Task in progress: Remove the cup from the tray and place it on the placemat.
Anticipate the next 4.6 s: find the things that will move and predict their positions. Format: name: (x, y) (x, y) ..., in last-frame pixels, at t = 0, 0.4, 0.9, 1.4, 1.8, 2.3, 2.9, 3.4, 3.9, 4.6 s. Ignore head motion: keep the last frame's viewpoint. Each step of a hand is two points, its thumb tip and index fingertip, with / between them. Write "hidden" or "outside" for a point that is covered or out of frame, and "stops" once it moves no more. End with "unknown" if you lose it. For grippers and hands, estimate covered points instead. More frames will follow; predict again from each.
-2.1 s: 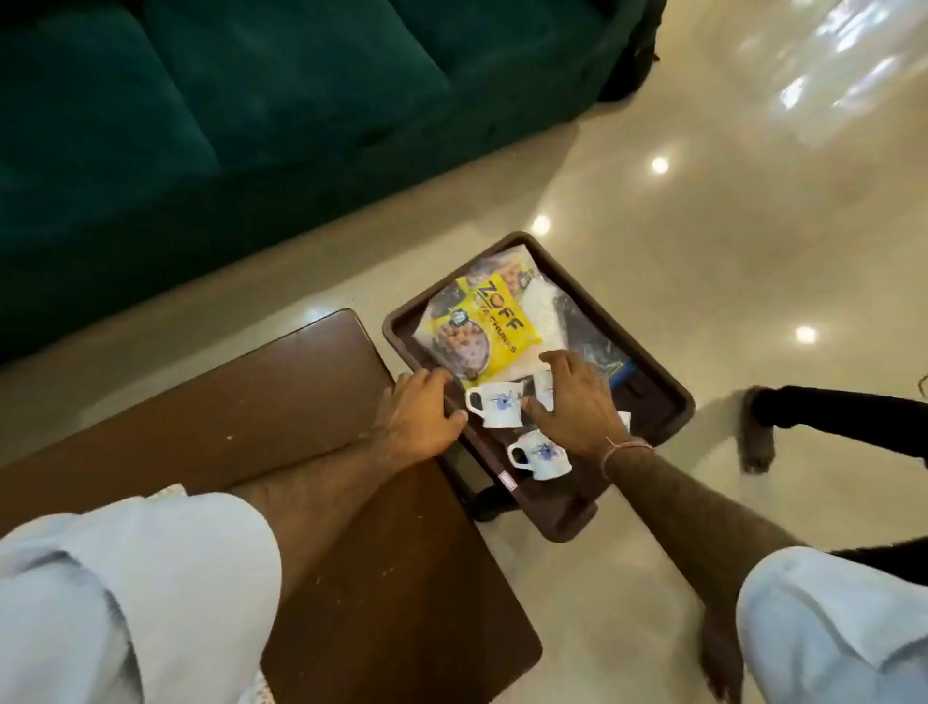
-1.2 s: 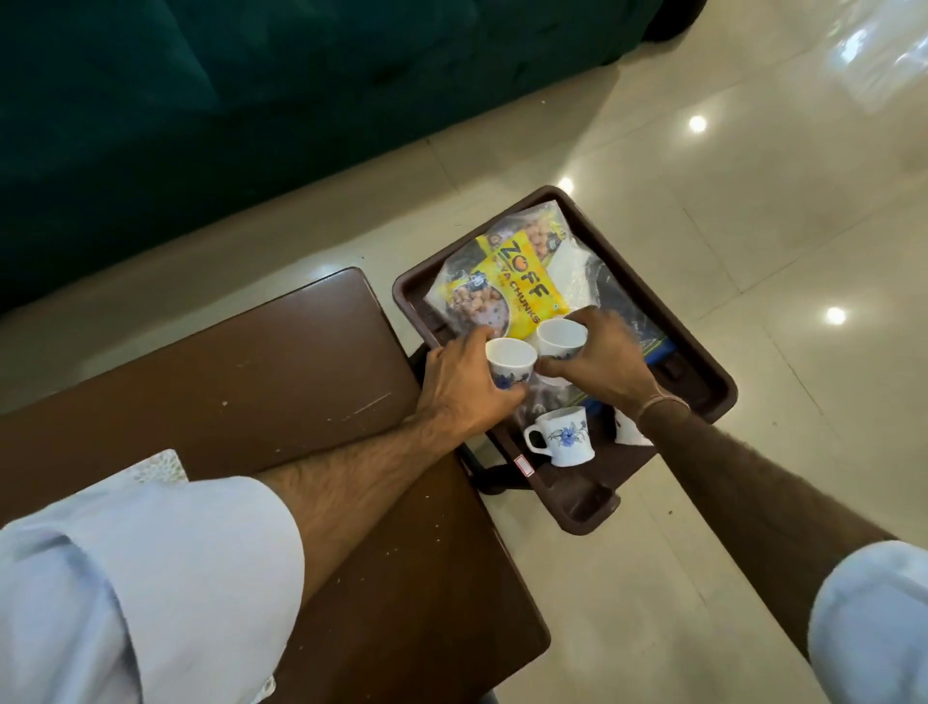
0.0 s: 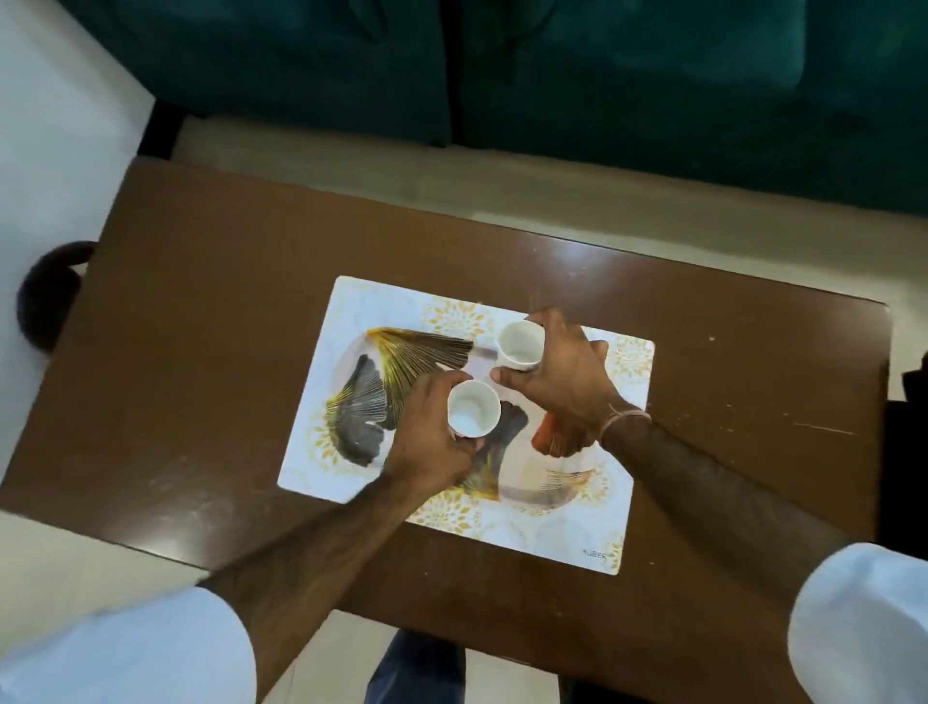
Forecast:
white cup with blue flowers: (473, 409) (434, 440) stops
white cup with blue flowers: (521, 345) (452, 361) (443, 375) (440, 373) (438, 375) stops
left hand: (485, 439)/(466, 381) (442, 466)/(428, 411) (439, 480)/(405, 412) (443, 474)/(412, 418) (441, 477)/(406, 406) (520, 392)/(521, 362) (890, 464)/(886, 438) outside outside outside
right hand: (493, 368)/(529, 324) (417, 380)/(463, 337) (448, 408)/(407, 347) (404, 388)/(454, 351) (393, 381)/(451, 356) (559, 341)/(562, 341) outside outside outside outside

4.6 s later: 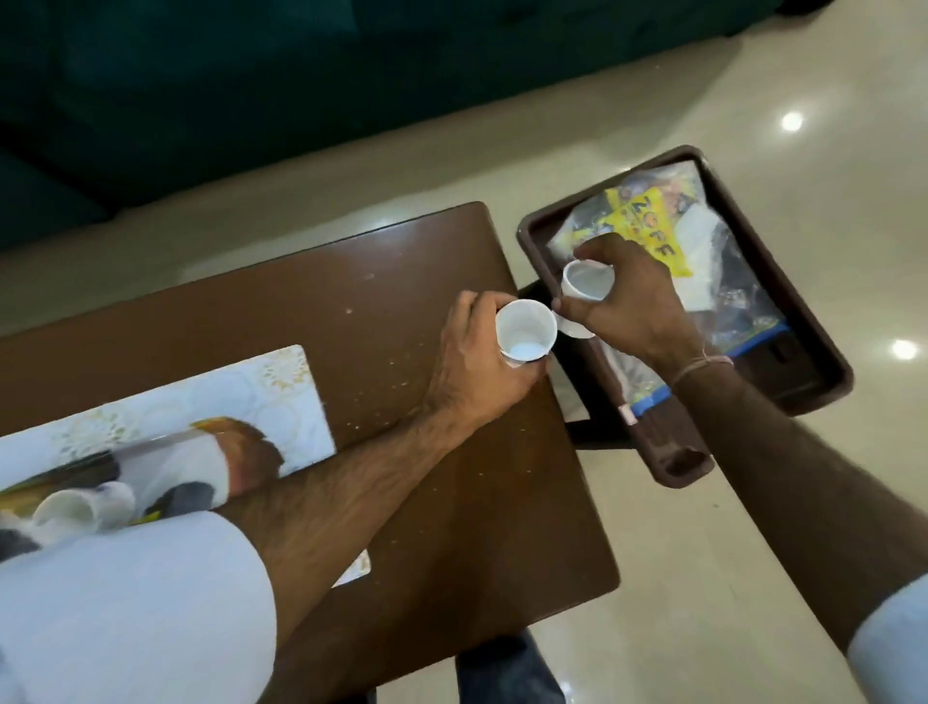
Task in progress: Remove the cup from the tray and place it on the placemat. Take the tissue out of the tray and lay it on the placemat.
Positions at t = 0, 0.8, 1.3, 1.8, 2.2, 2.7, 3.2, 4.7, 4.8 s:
white cup with blue flowers: (525, 331) (198, 474) (198, 524) (181, 538) (165, 538) (152, 546) (151, 547) hidden hidden
white cup with blue flowers: (586, 287) (197, 410) (153, 466) (161, 478) (148, 479) (132, 489) (123, 493) hidden hidden
clear zip bag with blue seal: (682, 276) (682, 276) (682, 276) (682, 276) (682, 276) (682, 276) (682, 276) (682, 276) (642, 272)
left hand: (550, 363)/(511, 307) (228, 490)/(179, 459) (225, 541)/(163, 508) (186, 540)/(160, 548) (180, 557)/(182, 554) (181, 572)/(193, 550) (153, 562)/(192, 574) (694, 378)/(681, 343) (692, 392)/(678, 352)
right hand: (555, 305)/(581, 260) (181, 443)/(203, 376) (137, 500)/(161, 430) (162, 462)/(182, 427) (161, 462)/(168, 436) (141, 472)/(149, 444) (113, 480)/(147, 449) (729, 387)/(726, 366) (725, 384)/(733, 365)

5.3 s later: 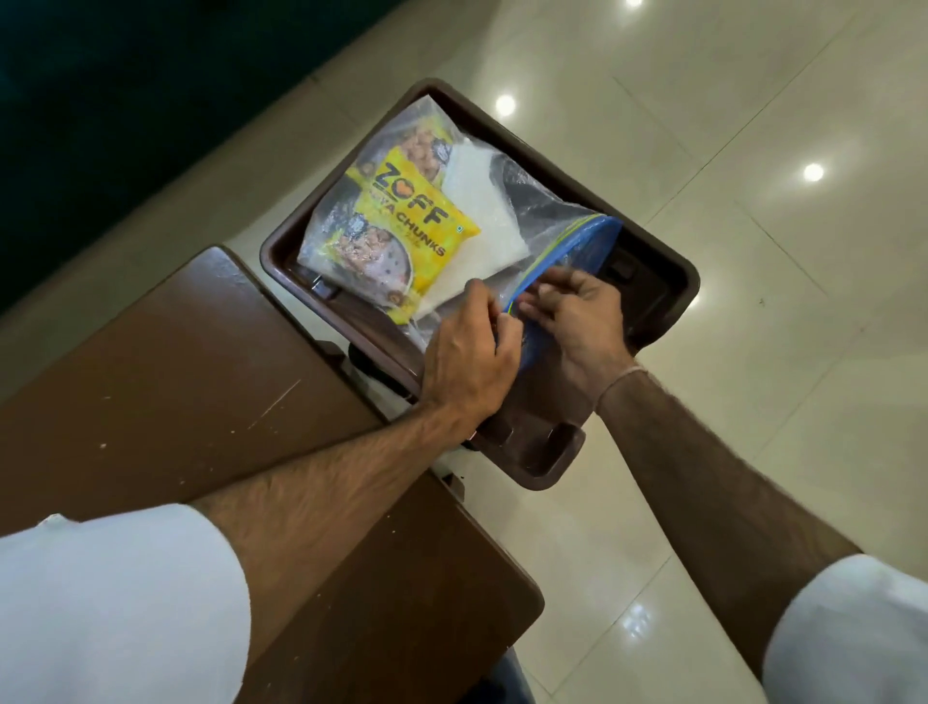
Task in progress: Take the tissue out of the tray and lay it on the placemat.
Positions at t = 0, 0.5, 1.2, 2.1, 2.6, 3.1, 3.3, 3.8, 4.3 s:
white folded tissue: (486, 225) (480, 199) (617, 371) (168, 563) outside outside outside outside outside
clear zip bag with blue seal: (457, 232) (460, 230) (473, 243) stops
left hand: (502, 313)/(493, 316) (481, 266)/(474, 264) (553, 388)/(532, 360) (169, 609)/(158, 585) outside outside outside outside outside
right hand: (540, 299)/(535, 287) (507, 245)/(501, 235) (636, 365)/(640, 329) (205, 604)/(136, 548) outside (60, 678)/(84, 631) (49, 696)/(80, 663) outside outside/(66, 689)

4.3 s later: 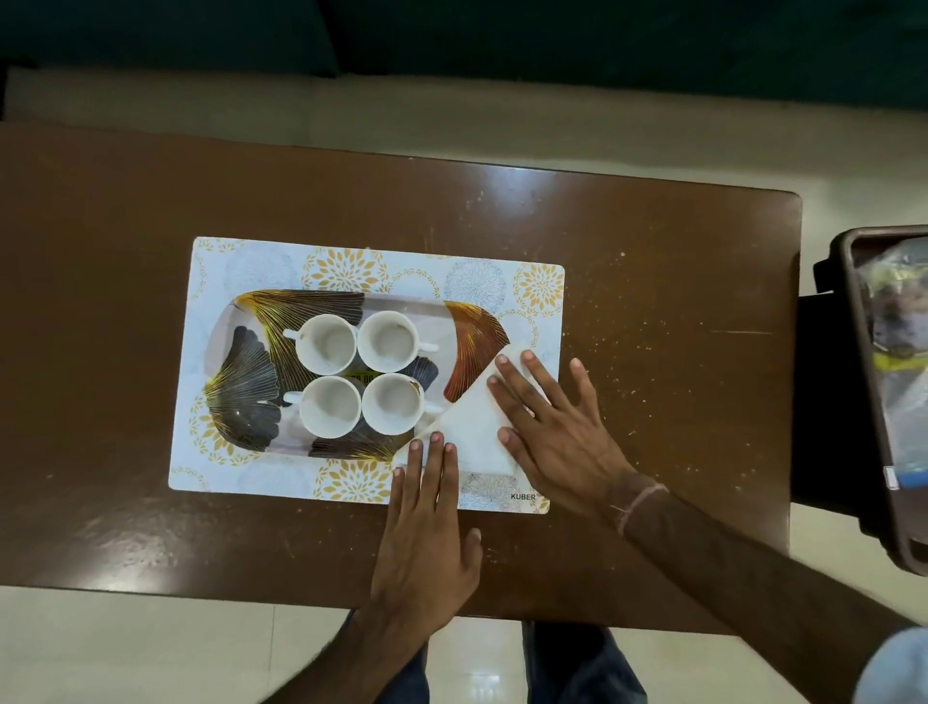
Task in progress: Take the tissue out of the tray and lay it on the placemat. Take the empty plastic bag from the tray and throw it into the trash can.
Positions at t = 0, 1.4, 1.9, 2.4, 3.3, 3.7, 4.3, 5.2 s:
clear zip bag with blue seal: (899, 356) (923, 338) (919, 357) (898, 365) (848, 364) (860, 372) (861, 377) outside
yellow Zoff soya chunks packet: (899, 319) (899, 319) (923, 360) outside outside outside outside outside
left hand: (480, 523)/(448, 444) outside outside outside (883, 299)/(880, 252) (864, 313)/(882, 248) (858, 299)/(855, 276) outside
right hand: (505, 429)/(499, 379) outside unknown

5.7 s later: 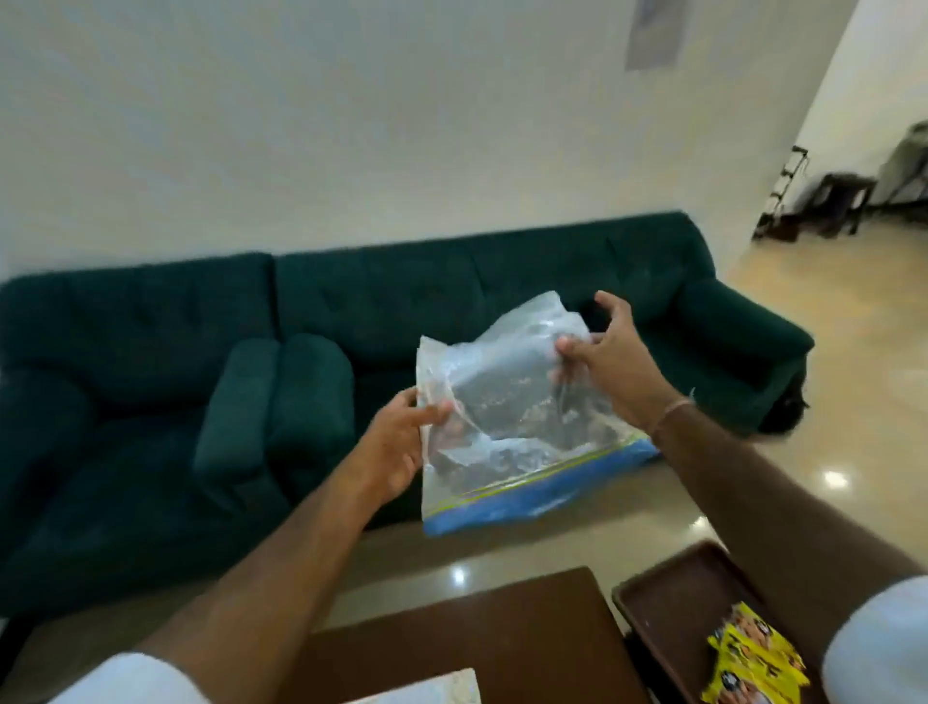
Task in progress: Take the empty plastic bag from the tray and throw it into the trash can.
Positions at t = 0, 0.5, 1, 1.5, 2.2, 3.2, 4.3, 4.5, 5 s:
clear zip bag with blue seal: (515, 414) (103, 449) outside outside outside outside hidden hidden hidden
left hand: (448, 399)/(447, 396) (85, 422)/(107, 256) outside outside outside outside outside outside outside
right hand: (563, 350)/(587, 301) (88, 194)/(52, 202) outside outside outside outside outside outside outside

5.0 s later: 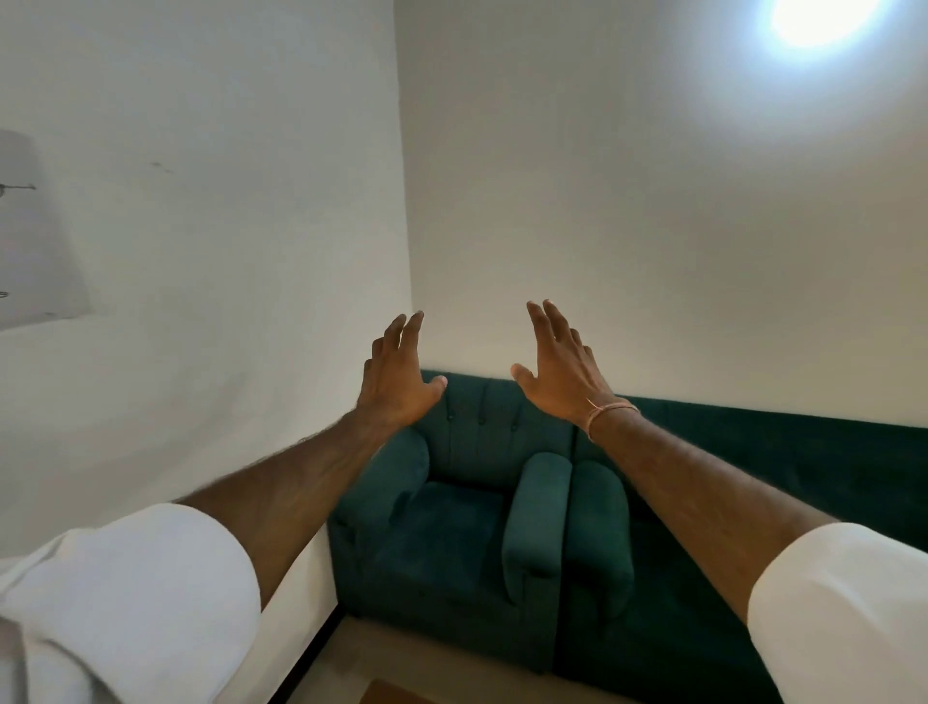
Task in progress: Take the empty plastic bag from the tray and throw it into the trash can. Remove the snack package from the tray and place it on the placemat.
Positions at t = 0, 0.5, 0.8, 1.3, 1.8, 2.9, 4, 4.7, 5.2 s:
left hand: (443, 380)/(414, 315) (593, 399)/(578, 330) (783, 499)/(765, 428) outside outside outside outside outside outside
right hand: (514, 369)/(535, 300) (671, 404)/(695, 338) (880, 515)/(904, 458) outside outside outside outside outside outside

